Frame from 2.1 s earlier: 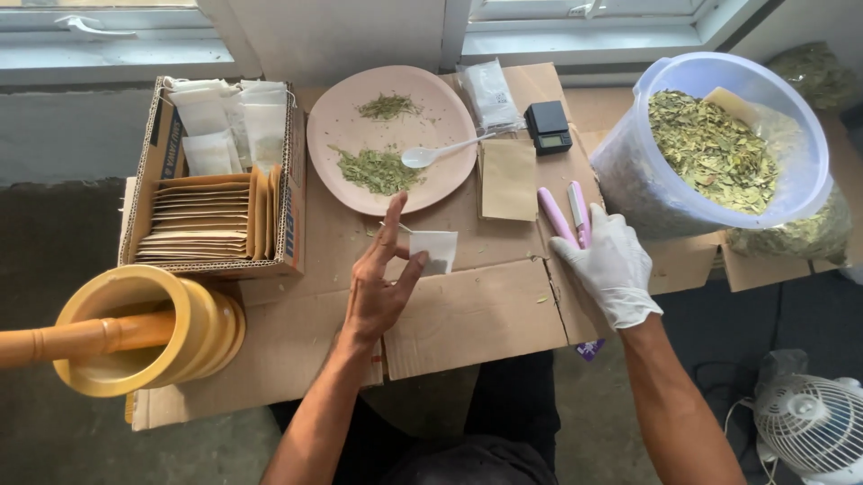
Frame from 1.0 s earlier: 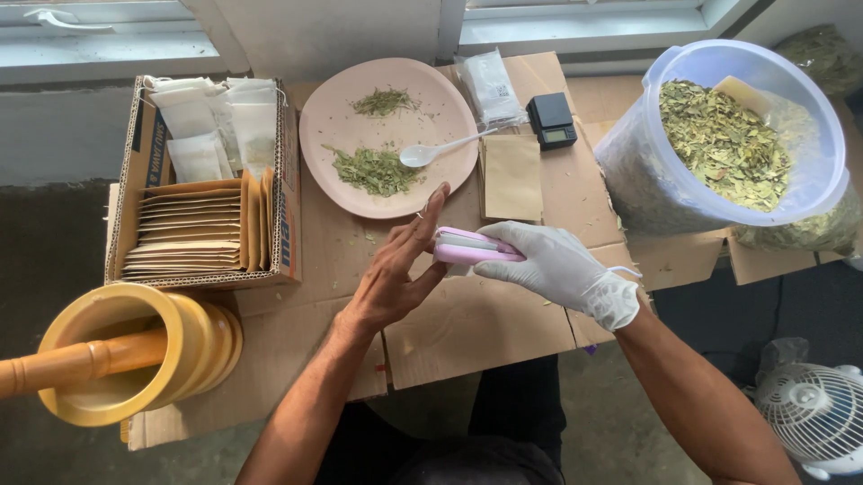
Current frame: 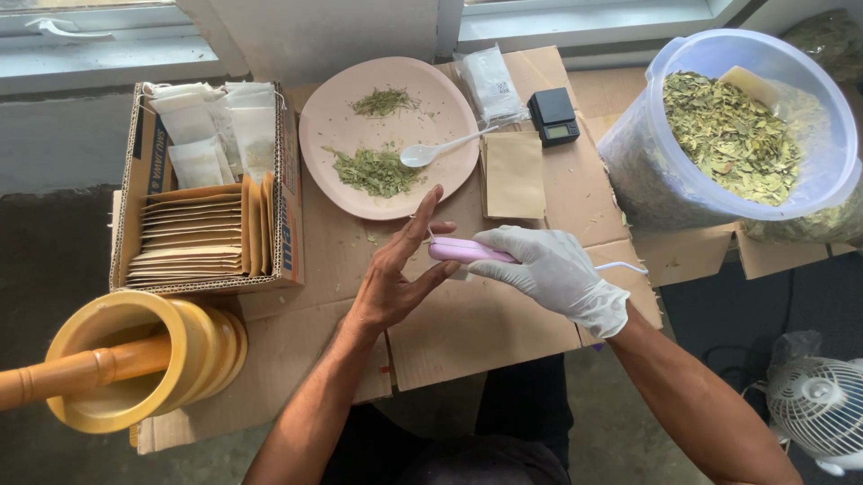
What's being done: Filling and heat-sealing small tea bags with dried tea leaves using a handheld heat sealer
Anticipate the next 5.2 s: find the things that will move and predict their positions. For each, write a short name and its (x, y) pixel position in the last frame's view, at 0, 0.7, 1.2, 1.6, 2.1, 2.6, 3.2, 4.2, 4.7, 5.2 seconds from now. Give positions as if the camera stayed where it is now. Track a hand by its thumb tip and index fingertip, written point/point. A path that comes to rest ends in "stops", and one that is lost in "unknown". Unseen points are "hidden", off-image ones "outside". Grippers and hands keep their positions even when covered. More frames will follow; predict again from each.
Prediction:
pink handheld heat sealer: (476, 252) (474, 260) (478, 261) (491, 255) (484, 262) (480, 265) (480, 262) (475, 270) stops
left hand: (459, 266)/(435, 192) (458, 274)/(440, 202) (459, 285)/(387, 189) (450, 288)/(431, 267) (452, 274)/(461, 260) (446, 277)/(457, 260) (452, 277)/(461, 262) (454, 287)/(439, 217) (449, 279)/(419, 203) (449, 279)/(419, 202)
right hand: (471, 269)/(473, 239) (475, 276)/(474, 248) (478, 279)/(478, 249) (496, 272)/(497, 242) (487, 279)/(488, 247) (482, 285)/(482, 247) (481, 281)/(482, 248) (481, 285)/(479, 256) (475, 283)/(479, 255) (474, 284)/(474, 255)

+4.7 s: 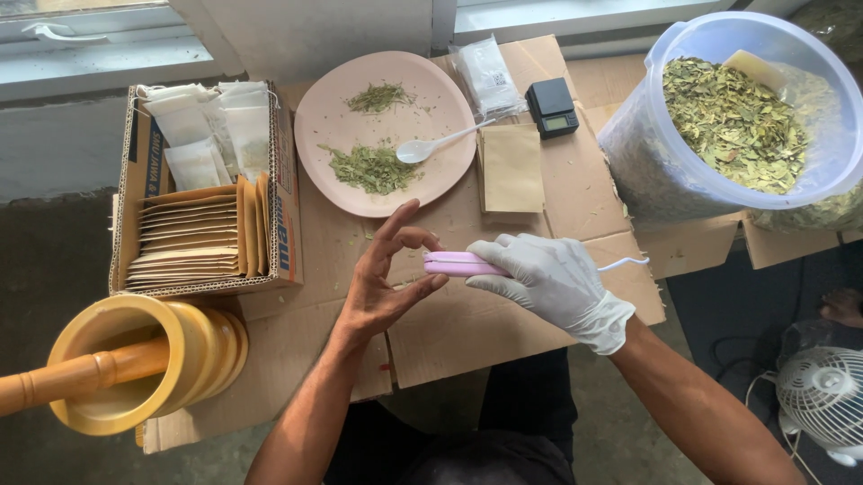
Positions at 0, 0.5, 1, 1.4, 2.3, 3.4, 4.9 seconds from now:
left hand: (445, 277)/(412, 202) (445, 277)/(412, 200) (443, 279)/(412, 201) (445, 277)/(411, 197) (443, 272)/(446, 256) (437, 271)/(442, 258) (443, 268)/(449, 256)
right hand: (472, 280)/(475, 252) (470, 282)/(470, 252) (471, 281)/(470, 251) (470, 280)/(470, 250) (468, 274)/(470, 243) (464, 275)/(464, 245) (466, 269)/(466, 235)

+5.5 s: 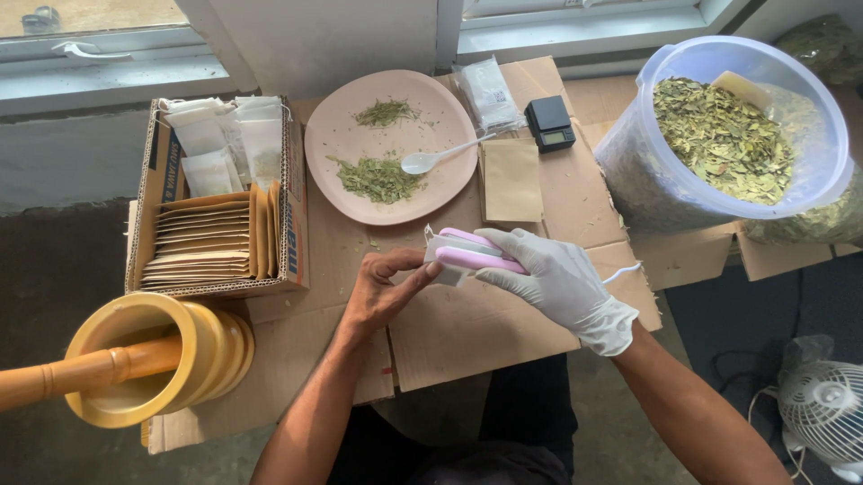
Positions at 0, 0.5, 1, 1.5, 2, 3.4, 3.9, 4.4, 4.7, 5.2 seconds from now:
pink handheld heat sealer: (481, 255) (593, 238) (784, 256) (670, 239) (575, 213) hidden hidden hidden (582, 229) (582, 229)
small white filled tea bag: (445, 259) (434, 247) (430, 247) (430, 247) (428, 245) (427, 243) (427, 245) (451, 257) (464, 260) (459, 265)
brown kraft paper pouch: (511, 179) (511, 179) (511, 179) (511, 179) (511, 179) (511, 179) (513, 178) (478, 213) (445, 290) (449, 294)
left hand: (440, 267)/(447, 262) (422, 253)/(428, 251) (419, 255)/(424, 255) (420, 256)/(425, 254) (417, 249)/(423, 248) (415, 248)/(421, 248) (416, 252)/(423, 249) (441, 265)/(446, 260) (447, 271)/(452, 267) (446, 274)/(456, 269)
right hand: (479, 277)/(477, 233) (563, 252)/(595, 208) (754, 271)/(798, 216) (643, 236)/(665, 216) (555, 221)/(591, 207) (518, 211)/(516, 206) (523, 219)/(521, 212) (503, 195)/(499, 183) (460, 250)/(452, 232) (463, 269)/(462, 249)

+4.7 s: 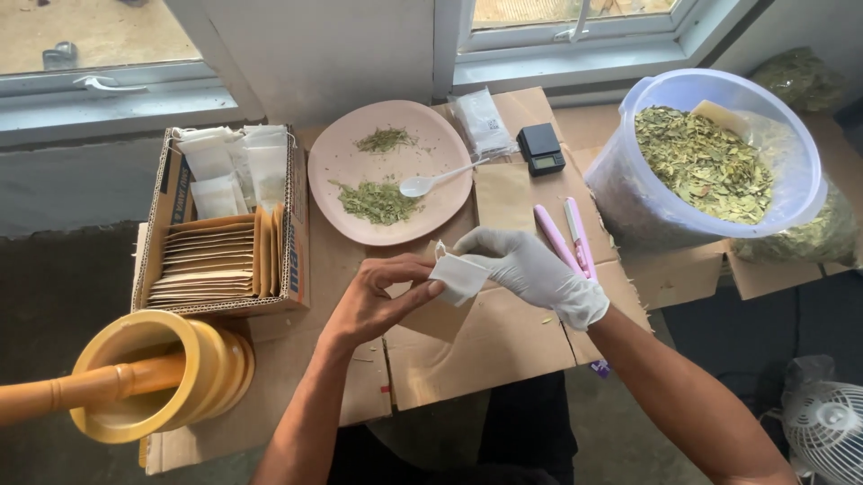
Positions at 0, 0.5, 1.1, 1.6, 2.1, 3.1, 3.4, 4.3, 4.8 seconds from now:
small white filled tea bag: (458, 278) (453, 282) (518, 226) (452, 259) (461, 276) (479, 308) (484, 310) (480, 308) hidden
brown kraft paper pouch: (440, 304) (442, 307) (412, 295) (435, 287) (441, 288) (450, 300) (450, 304) (449, 297) (457, 297)
left hand: (442, 288)/(447, 284) (441, 291)/(451, 286) (391, 292)/(382, 223) (411, 282)/(417, 200) (463, 320)/(465, 244) (460, 326)/(451, 277) (464, 333)/(456, 279) (457, 331)/(457, 247) (449, 325)/(466, 251)
right hand: (455, 268)/(447, 252) (457, 287)/(457, 268) (530, 218)/(510, 186) (452, 279)/(439, 268) (445, 280)/(442, 270) (451, 282)/(440, 282) (461, 286)/(455, 292) (475, 286)/(462, 280) (489, 295)/(482, 288)

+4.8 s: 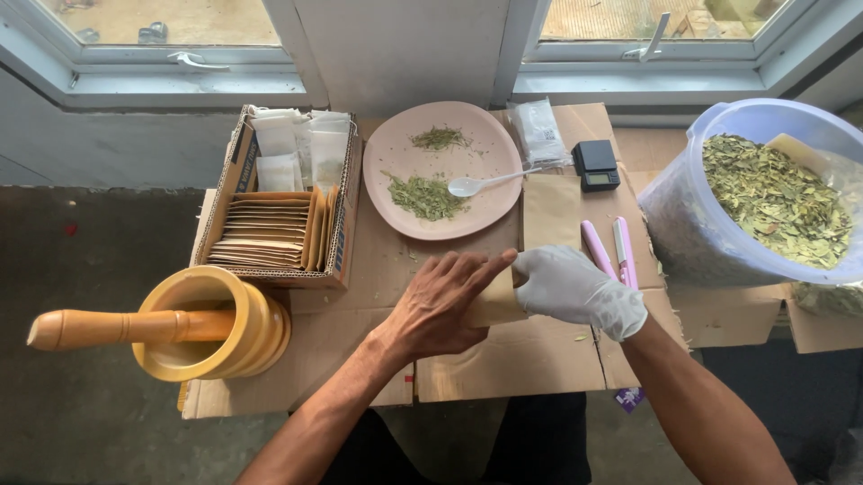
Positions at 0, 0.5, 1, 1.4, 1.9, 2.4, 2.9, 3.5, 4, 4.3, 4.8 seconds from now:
small white filled tea bag: hidden hidden hidden (539, 232) (521, 242) (505, 233) (507, 231) (492, 247) (486, 251) (479, 248) hidden
brown kraft paper pouch: (495, 298) (503, 295) (499, 290) (475, 264) (474, 267) (474, 264) (470, 263) (462, 262) (454, 257) stops
left hand: (482, 326)/(511, 253) (489, 325)/(511, 246) (499, 314)/(497, 264) (486, 284)/(464, 242) (490, 295)/(461, 240) (489, 300)/(455, 237) (492, 301)/(456, 232) (486, 292)/(449, 228) (483, 277)/(444, 229) (482, 276)/(446, 228) (478, 269)/(443, 226)
right hand: (525, 302)/(518, 295) (532, 285)/(501, 276) (534, 287)/(499, 265) (533, 241)/(531, 224) (525, 240)/(520, 223) (506, 234)/(505, 195) (507, 247)/(524, 178) (485, 265)/(487, 231) (488, 274)/(496, 252) (470, 248)/(495, 178) (481, 256)/(479, 241)

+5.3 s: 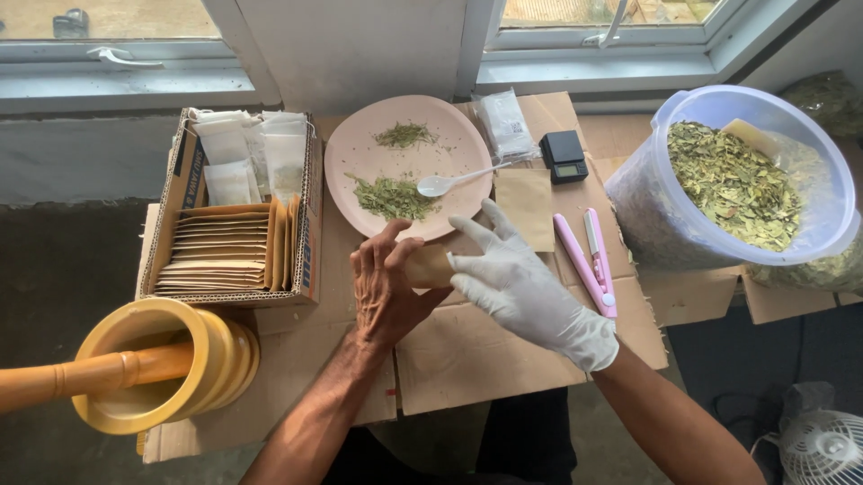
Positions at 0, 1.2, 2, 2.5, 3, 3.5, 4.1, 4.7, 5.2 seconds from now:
brown kraft paper pouch: (429, 267) (450, 262) (472, 269) (452, 246) (449, 244) (443, 240) (434, 242) (457, 296) (452, 299)
left hand: (452, 275)/(420, 240) (454, 280)/(397, 213) (440, 279)/(442, 259) (412, 258)/(417, 237) (409, 257)/(414, 230) (404, 256)/(407, 233) (392, 257)/(396, 236) (445, 292)/(452, 259) (432, 265)/(433, 277)
right hand: (453, 281)/(444, 268) (444, 279)/(442, 229) (473, 312)/(469, 213) (478, 256)/(493, 223) (464, 240)/(500, 197) (469, 257)/(471, 226) (478, 257)/(480, 222) (460, 284)/(464, 280) (456, 278)/(465, 280)

